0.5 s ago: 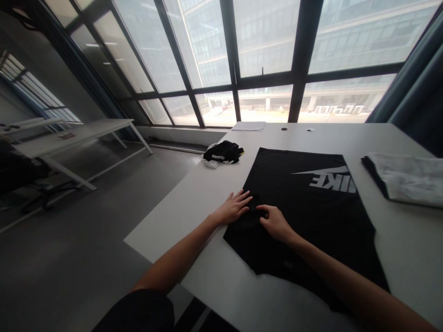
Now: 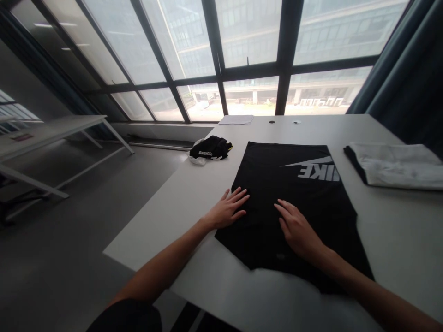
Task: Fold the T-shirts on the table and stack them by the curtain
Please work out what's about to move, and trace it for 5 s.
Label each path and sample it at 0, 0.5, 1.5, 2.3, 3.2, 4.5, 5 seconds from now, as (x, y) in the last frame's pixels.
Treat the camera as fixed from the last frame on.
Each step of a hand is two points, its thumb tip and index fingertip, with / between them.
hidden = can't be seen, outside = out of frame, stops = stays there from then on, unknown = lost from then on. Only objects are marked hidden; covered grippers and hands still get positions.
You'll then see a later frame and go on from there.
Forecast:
black T-shirt with Nike logo: (287, 201) (287, 201) (287, 201) (291, 203) (291, 189) (288, 184) (289, 185)
left hand: (246, 211)/(252, 195) (258, 212)/(258, 194) (250, 215)/(257, 203) (229, 243)/(233, 244) (248, 175)/(239, 181) (238, 199)/(235, 189) (247, 188)/(249, 178)
right hand: (284, 218)/(275, 204) (323, 223)/(327, 207) (351, 233)/(339, 216) (380, 291)/(369, 287) (342, 187)/(343, 191) (341, 204)/(337, 202) (326, 197)/(320, 189)

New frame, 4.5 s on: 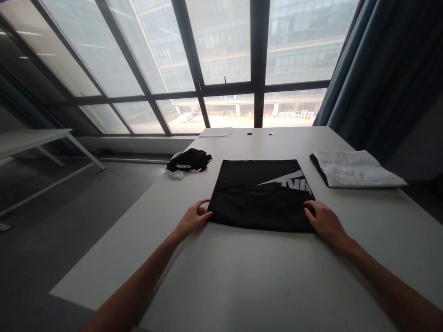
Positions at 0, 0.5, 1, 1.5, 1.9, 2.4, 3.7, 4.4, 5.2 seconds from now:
black T-shirt with Nike logo: (262, 194) (261, 194) (261, 194) (261, 195) (260, 193) (260, 193) (267, 223) (263, 209) (265, 209)
left hand: (213, 213)/(211, 203) (222, 201)/(224, 190) (223, 218)/(226, 202) (225, 188)/(223, 187) (231, 192)/(233, 185) (230, 214)/(234, 199) (191, 217)/(198, 211) (217, 184)/(219, 186) (267, 217)/(268, 201)
right hand: (307, 208)/(304, 206) (294, 203)/(289, 195) (303, 212)/(297, 202) (306, 188)/(306, 190) (299, 188)/(298, 184) (300, 211)/(294, 197) (359, 224)/(352, 223) (308, 184)/(305, 184) (273, 208)/(272, 195)

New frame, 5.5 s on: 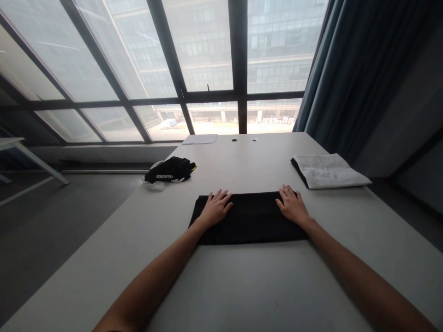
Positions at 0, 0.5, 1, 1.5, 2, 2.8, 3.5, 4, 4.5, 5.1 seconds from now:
black T-shirt with Nike logo: (251, 217) (251, 217) (251, 217) (248, 218) (248, 216) (234, 213) (220, 217) stops
left hand: (233, 206)/(234, 196) (236, 211)/(237, 197) (221, 204)/(220, 193) (271, 221)/(270, 205) (272, 208)/(271, 196) (241, 194)/(241, 181) (201, 212)/(205, 202) (214, 211)/(215, 198) (214, 211)/(215, 198) (199, 209)/(195, 201)
right hand: (277, 199)/(278, 189) (281, 200)/(283, 190) (281, 200)/(284, 191) (301, 209)/(304, 204) (291, 202)/(287, 197) (259, 231)/(259, 205) (252, 239)/(236, 224) (238, 237)/(232, 222) (231, 204)/(236, 192) (246, 218)/(249, 209)

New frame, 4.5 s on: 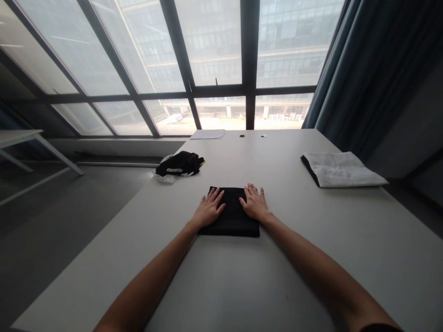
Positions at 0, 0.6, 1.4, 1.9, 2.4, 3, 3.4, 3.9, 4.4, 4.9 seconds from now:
black T-shirt with Nike logo: (232, 210) (231, 210) (292, 199) (346, 160) (339, 163) stops
black T-shirt with white lettering and yellow print: (180, 164) (180, 164) (180, 164) (180, 164) (180, 164) (180, 164) (180, 164) (181, 166) (231, 177) (238, 178)
left hand: (224, 206)/(224, 192) (210, 202)/(205, 195) (275, 190)/(261, 175) (334, 157)/(321, 146) (324, 158)/(319, 147) (249, 189)/(252, 182) (234, 190)/(237, 185) (208, 177)/(203, 174) (260, 202)/(264, 193) (220, 180)/(221, 176)
right hand: (241, 199)/(245, 187) (257, 213)/(259, 204) (328, 192)/(323, 188) (379, 157)/(378, 157) (367, 160)/(367, 158) (275, 191)/(275, 183) (262, 202)/(262, 193) (262, 202)/(262, 193) (271, 189)/(271, 183) (271, 195)/(267, 185)

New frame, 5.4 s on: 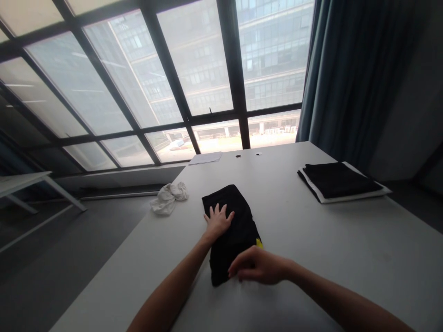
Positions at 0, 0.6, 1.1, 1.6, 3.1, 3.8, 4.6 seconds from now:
black T-shirt with white lettering and yellow print: (232, 231) (240, 231) (240, 226) (252, 230) (254, 214) (254, 200) (259, 233)
left hand: (233, 212)/(227, 206) (248, 222)/(249, 207) (253, 255)/(255, 242) (231, 258)/(239, 257) (230, 209)/(230, 200) (226, 202)/(226, 201) (230, 263)/(227, 262)
right hand: (240, 272)/(230, 270) (278, 206)/(272, 203) (256, 188)/(254, 184) (294, 215)/(293, 209) (277, 202)/(276, 194) (278, 193)/(275, 193) (304, 258)/(301, 254)

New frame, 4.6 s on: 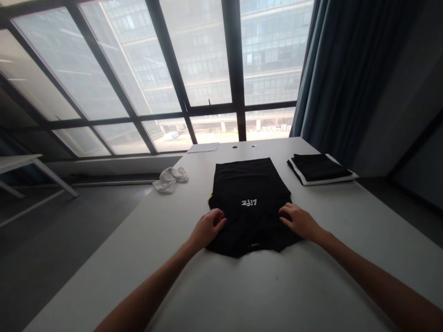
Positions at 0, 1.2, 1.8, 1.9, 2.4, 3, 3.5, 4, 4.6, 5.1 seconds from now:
left hand: (225, 222)/(223, 222) (235, 237)/(241, 221) (235, 184)/(236, 180) (239, 176)/(242, 174) (229, 167)/(233, 165) (232, 163)/(236, 161) (232, 168)/(237, 166) (230, 185)/(233, 182) (257, 223)/(257, 216) (289, 202)/(290, 202)
right hand: (283, 219)/(281, 218) (274, 225)/(270, 212) (267, 178)/(263, 178) (258, 173)/(253, 172) (263, 164)/(257, 163) (258, 159)/(252, 159) (256, 162)/(250, 162) (264, 185)/(262, 181) (308, 206)/(309, 200) (305, 198)/(308, 197)

